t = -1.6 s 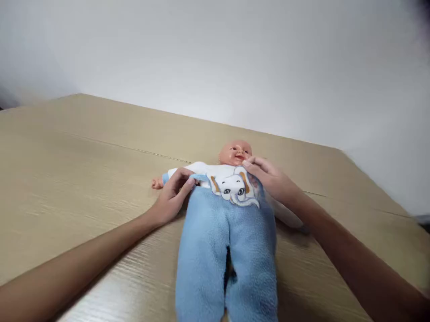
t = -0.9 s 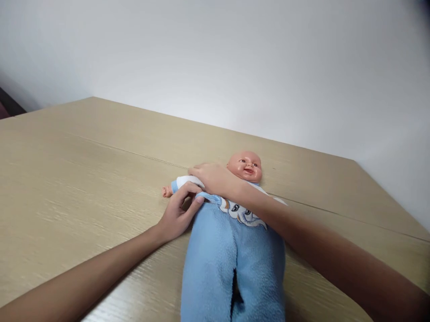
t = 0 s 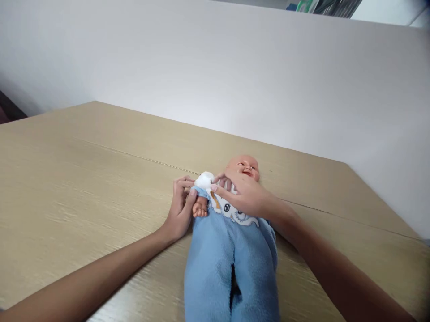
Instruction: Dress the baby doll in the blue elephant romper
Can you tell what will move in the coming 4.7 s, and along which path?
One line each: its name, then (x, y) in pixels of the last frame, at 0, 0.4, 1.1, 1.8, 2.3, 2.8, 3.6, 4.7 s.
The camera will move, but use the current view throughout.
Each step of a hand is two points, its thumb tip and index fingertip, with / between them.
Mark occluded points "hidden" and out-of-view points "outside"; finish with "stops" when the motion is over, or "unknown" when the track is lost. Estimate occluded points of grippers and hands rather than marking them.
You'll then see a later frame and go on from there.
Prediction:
left hand: (192, 190)/(196, 189) (198, 183)/(195, 188) (214, 178)/(209, 182) (218, 178)/(217, 177) unknown
right hand: (212, 188)/(214, 186) (214, 195)/(224, 200) (224, 193)/(232, 195) (235, 193)/(242, 192) (240, 188)/(245, 190) (234, 202)/(242, 199) (287, 232)/(291, 217) (268, 217)/(271, 207)

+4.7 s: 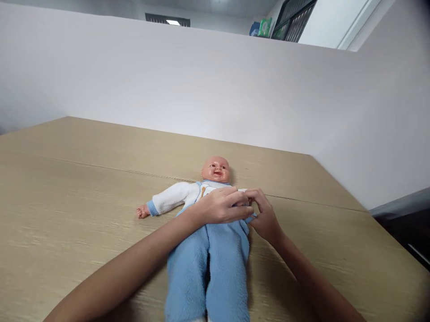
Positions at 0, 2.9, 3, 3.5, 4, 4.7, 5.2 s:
blue elephant romper: (210, 250) (208, 248) (208, 249) (208, 248) (207, 248) (212, 248) (210, 240)
left hand: (252, 214)/(248, 212) (230, 190)/(236, 188) (231, 190)/(235, 189) (232, 190)/(231, 190) (239, 197)/(240, 193) (248, 211)/(238, 210) (243, 204)/(237, 201)
right hand: (241, 209)/(242, 200) (241, 190)/(238, 193) (243, 199)/(241, 195) (271, 222)/(273, 213) (241, 229)/(239, 230) (243, 219)/(248, 216) (262, 220)/(265, 205)

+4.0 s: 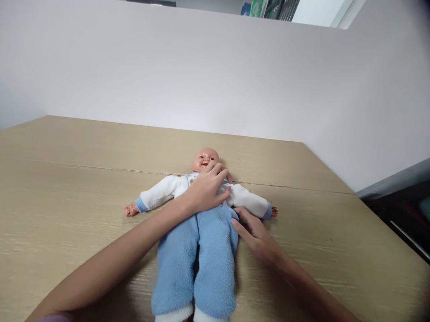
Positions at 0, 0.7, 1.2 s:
left hand: (229, 188)/(230, 184) (238, 201)/(229, 200) (233, 195)/(228, 192)
right hand: (232, 219)/(230, 220) (234, 209)/(240, 206) (253, 209)/(257, 194)

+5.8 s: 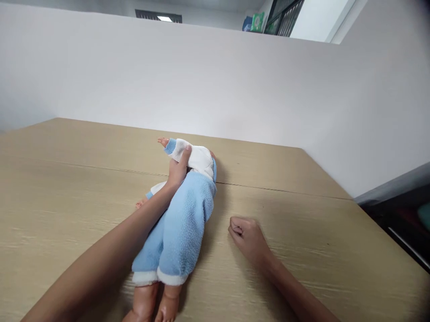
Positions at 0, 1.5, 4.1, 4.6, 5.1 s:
baby doll in white top: (191, 195) (205, 204) hidden hidden outside
blue elephant romper: (181, 224) (203, 226) hidden outside outside
left hand: (192, 145)/(191, 149) (182, 188)/(184, 188) unknown
right hand: (234, 228)/(243, 233) (246, 194)/(241, 200) unknown

